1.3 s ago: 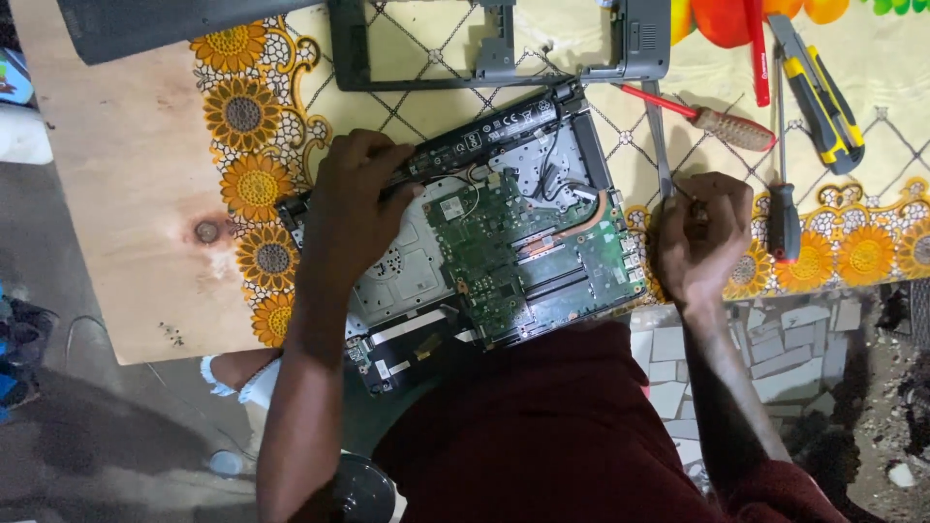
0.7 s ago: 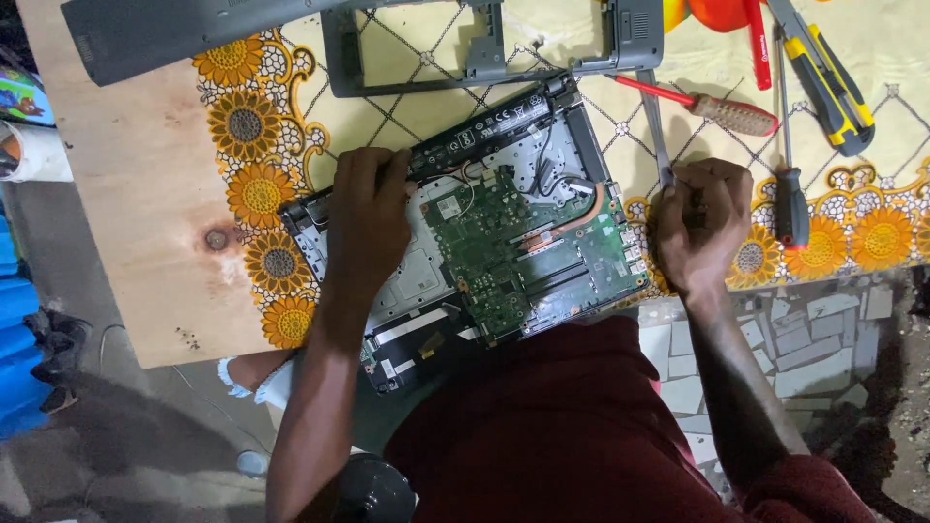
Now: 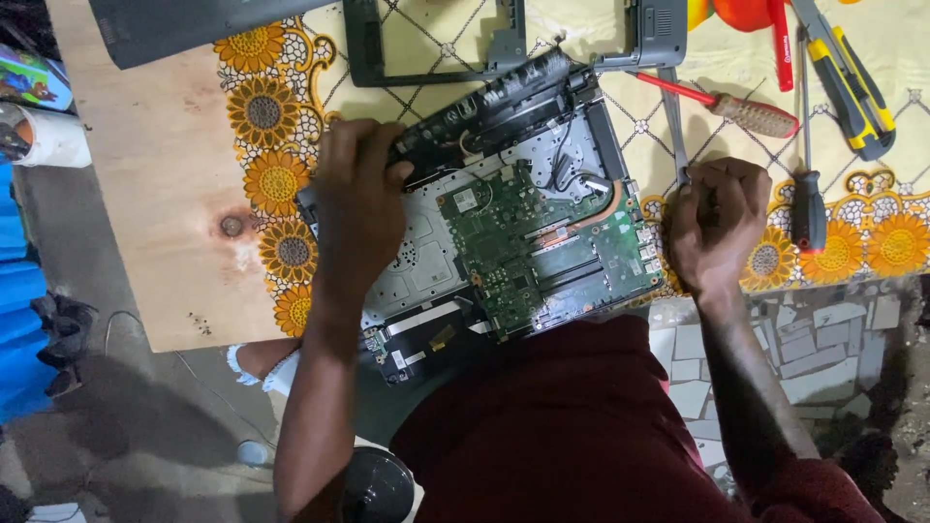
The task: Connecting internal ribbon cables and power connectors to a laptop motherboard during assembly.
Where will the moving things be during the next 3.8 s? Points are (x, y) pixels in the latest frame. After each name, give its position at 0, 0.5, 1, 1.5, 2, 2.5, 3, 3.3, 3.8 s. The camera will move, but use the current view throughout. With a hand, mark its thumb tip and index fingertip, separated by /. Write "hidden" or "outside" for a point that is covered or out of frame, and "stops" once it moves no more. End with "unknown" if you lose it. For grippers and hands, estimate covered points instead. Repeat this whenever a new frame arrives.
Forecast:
long black laptop battery: (450, 122) (211, 175) (296, 250) (361, 248) (374, 247) (218, 216) (199, 213) (206, 218) (211, 236)
left hand: (406, 164)/(402, 128) (220, 244)/(259, 203) (360, 341)/(334, 289) (410, 374)/(390, 289) (428, 374)/(392, 278) (253, 289)/(227, 263) (240, 270)/(207, 243) (252, 263)/(207, 250) (358, 374)/(352, 369)
right hand: (692, 192)/(688, 174) (694, 191)/(692, 171) (707, 190)/(702, 177) (710, 195)/(703, 182) (704, 186)/(704, 172) (727, 183)/(725, 180) (688, 195)/(682, 183) (709, 204)/(707, 192) (620, 219)/(637, 179)

